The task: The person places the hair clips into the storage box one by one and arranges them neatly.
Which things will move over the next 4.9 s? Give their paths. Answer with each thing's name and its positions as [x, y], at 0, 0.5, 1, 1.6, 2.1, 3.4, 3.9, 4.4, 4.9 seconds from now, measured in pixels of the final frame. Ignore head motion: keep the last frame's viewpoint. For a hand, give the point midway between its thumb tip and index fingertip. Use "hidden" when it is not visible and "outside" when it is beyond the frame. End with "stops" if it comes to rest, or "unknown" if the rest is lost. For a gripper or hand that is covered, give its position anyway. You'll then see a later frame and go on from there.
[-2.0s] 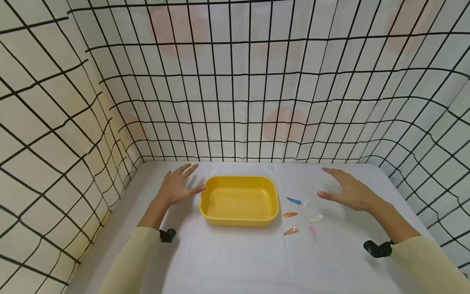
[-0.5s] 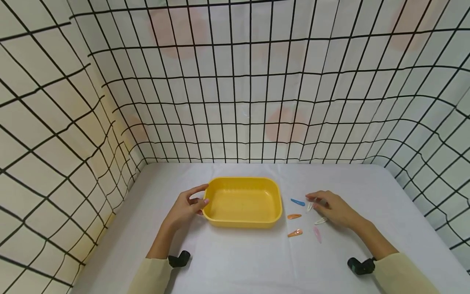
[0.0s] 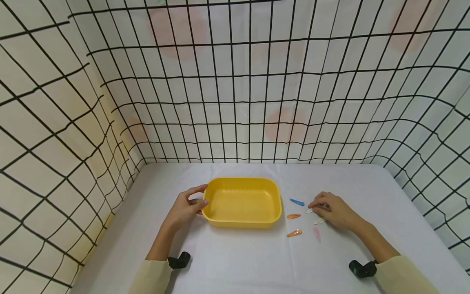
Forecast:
white hair clip: [311, 210] [313, 209] [309, 197] [283, 188] [263, 190] [219, 204] [216, 206] stops
right hand: [313, 209] [316, 209] [309, 198] [286, 190] [266, 190] [222, 203] [220, 205] [220, 205] [233, 197]

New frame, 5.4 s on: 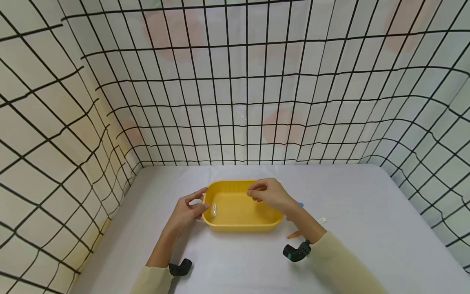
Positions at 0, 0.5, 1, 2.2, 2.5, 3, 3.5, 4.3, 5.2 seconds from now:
blue hair clip: [300, 204] [300, 204] [300, 204] [296, 201] [296, 198] [297, 198] [300, 198] [283, 189] [255, 191]
right hand: [251, 191] [280, 187] [298, 191] [297, 203] [300, 201] [301, 199] [303, 195] [287, 186] [258, 188]

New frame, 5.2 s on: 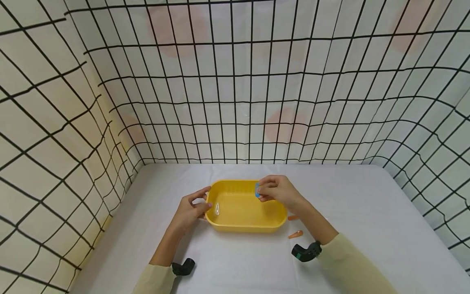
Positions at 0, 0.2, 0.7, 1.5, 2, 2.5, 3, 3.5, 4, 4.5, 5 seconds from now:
blue hair clip: [257, 190] [251, 193] [237, 200] [225, 208] stops
right hand: [261, 187] [254, 190] [240, 197] [227, 206] [228, 208] [232, 202] [243, 197] [269, 188] [302, 193] [321, 206] [324, 216]

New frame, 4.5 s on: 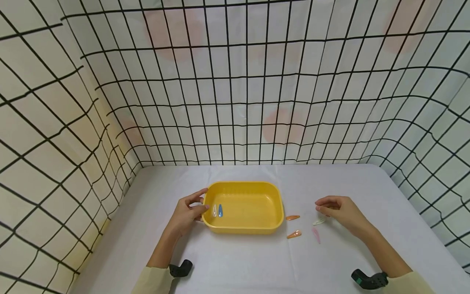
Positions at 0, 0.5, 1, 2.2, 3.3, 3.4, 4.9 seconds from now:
white hair clip: [319, 222] [319, 222] [318, 221] [321, 213] [285, 193] [282, 192] [230, 207]
right hand: [318, 206] [321, 215] [321, 220] [321, 209] [288, 190] [285, 189] [233, 205]

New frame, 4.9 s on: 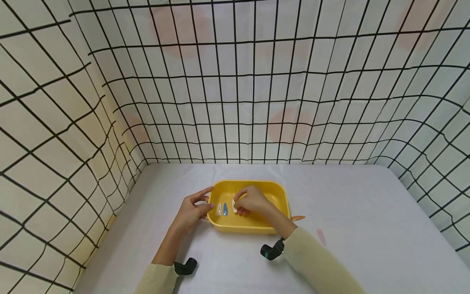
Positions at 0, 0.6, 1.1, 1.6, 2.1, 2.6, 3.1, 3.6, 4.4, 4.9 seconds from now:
right hand: [238, 204] [235, 208] [237, 206] [251, 201] [274, 193] [302, 198] [317, 213] [321, 227] [326, 224] [322, 229]

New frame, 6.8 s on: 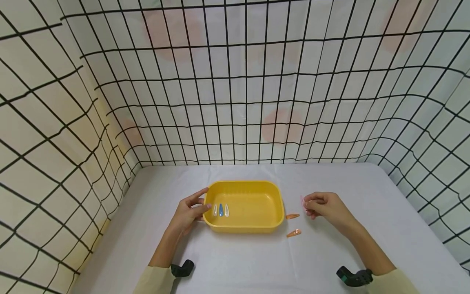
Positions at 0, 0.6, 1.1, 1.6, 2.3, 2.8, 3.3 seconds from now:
pink hair clip: [305, 204] [280, 195] [261, 196] [246, 201] [235, 207] stops
right hand: [306, 202] [284, 193] [265, 195] [250, 198] [238, 205] [237, 209] [236, 210]

